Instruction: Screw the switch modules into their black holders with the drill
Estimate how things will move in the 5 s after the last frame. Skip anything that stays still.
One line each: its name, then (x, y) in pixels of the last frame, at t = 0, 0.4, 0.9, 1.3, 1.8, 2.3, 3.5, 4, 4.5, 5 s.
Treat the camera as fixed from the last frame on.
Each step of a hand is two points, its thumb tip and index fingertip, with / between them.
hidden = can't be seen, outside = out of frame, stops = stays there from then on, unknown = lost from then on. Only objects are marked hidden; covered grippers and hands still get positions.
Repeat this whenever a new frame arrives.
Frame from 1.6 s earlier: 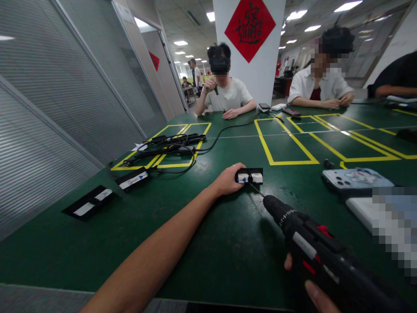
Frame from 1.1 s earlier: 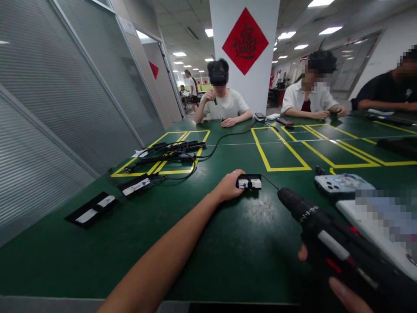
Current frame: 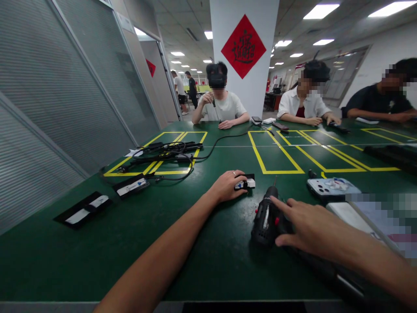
small black retaining clip: (246, 185) (246, 185) (243, 184) (244, 184) (245, 184) (245, 183) (209, 171) (205, 181) stops
left hand: (247, 192)/(249, 180) (245, 190)/(249, 182) (242, 188)/(246, 179) (242, 189)/(246, 179) (244, 189)/(248, 180) (245, 189)/(249, 180) (210, 172)/(208, 171) (203, 182)/(204, 181) (205, 177)/(204, 170) (244, 187)/(248, 179)
right hand: (275, 230)/(268, 195) (252, 195)/(253, 191) unknown

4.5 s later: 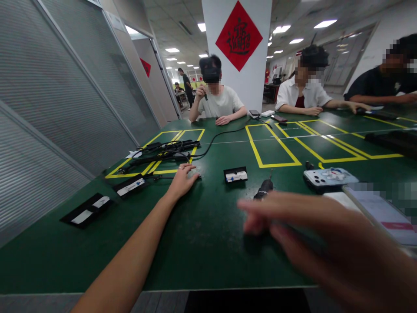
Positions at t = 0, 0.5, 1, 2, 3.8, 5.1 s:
black switch holder: (235, 173) (238, 179) (225, 177) (181, 207) stops
white switch module: (236, 177) (239, 176) (250, 161) (234, 187) (178, 200) (176, 202)
small black retaining clip: (199, 178) (199, 178) (199, 178) (199, 178) (199, 178) (206, 188)
left hand: (200, 174)/(199, 168) (238, 182)/(242, 174) (227, 184)/(223, 177) (231, 194)/(227, 188) (175, 193)/(169, 192) (181, 174)/(183, 179)
right hand: (256, 197)/(243, 188) (243, 178)/(242, 174) (251, 166)/(248, 163) (235, 191)/(232, 186) (235, 191)/(234, 187) (204, 181)/(204, 178)

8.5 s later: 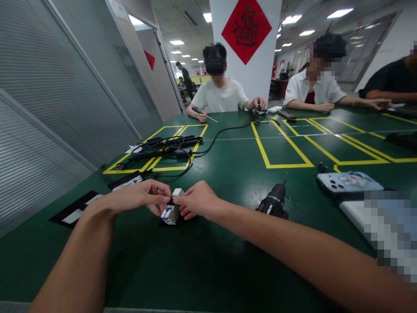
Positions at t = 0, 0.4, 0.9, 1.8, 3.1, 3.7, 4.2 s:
black and red cordless drill: (272, 208) (272, 208) (272, 208) (272, 208) (272, 208) (281, 233) (281, 233)
black switch holder: (176, 216) (176, 216) (178, 215) (181, 213) (189, 204) (240, 175) (246, 175)
white switch module: (172, 208) (172, 208) (176, 207) (177, 207) (187, 200) (241, 178) (246, 179)
small black retaining clip: (172, 202) (172, 202) (177, 203) (178, 203) (189, 197) hidden hidden
left hand: (169, 205)/(173, 206) (169, 206)/(174, 205) (177, 201)/(185, 200) (178, 202)/(185, 198) (192, 197)/(196, 190) (240, 181)/(243, 172) (246, 182)/(250, 172)
right hand: (173, 201)/(177, 206) (174, 202)/(176, 207) (177, 203)/(177, 205) (181, 201)/(185, 198) (238, 225)/(233, 203) (297, 259)/(291, 227) (286, 259)/(285, 218)

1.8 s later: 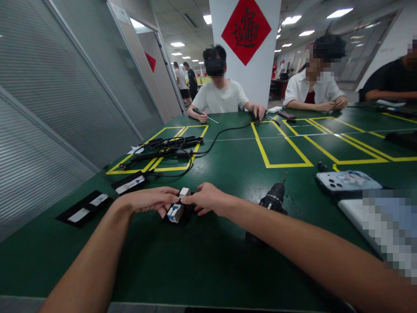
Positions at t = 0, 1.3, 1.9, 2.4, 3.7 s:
black and red cordless drill: (271, 208) (271, 208) (280, 230) (279, 230) (359, 257)
black switch holder: (182, 210) (191, 202) (240, 174) stops
white switch module: (179, 205) (188, 198) (241, 177) stops
small black retaining clip: (179, 202) (190, 196) hidden hidden (243, 180)
left hand: (179, 200)/(186, 197) (193, 196)/(196, 189) (239, 180)/(243, 171) (246, 181)/(249, 171) (217, 167)/(216, 175)
right hand: (182, 200)/(186, 197) (237, 222)/(232, 200) (295, 254)/(290, 224) (285, 255)/(283, 216) (365, 283)/(326, 259)

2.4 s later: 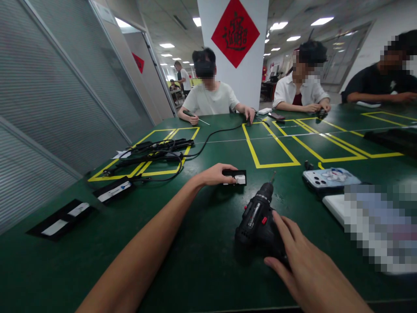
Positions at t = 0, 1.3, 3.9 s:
black and red cordless drill: (266, 230) (333, 251) (304, 238)
left hand: (235, 182)/(239, 173) (206, 170)/(206, 178) (229, 189)/(235, 175)
right hand: (272, 254)/(271, 215) (340, 275)/(307, 255) (304, 244)/(283, 237)

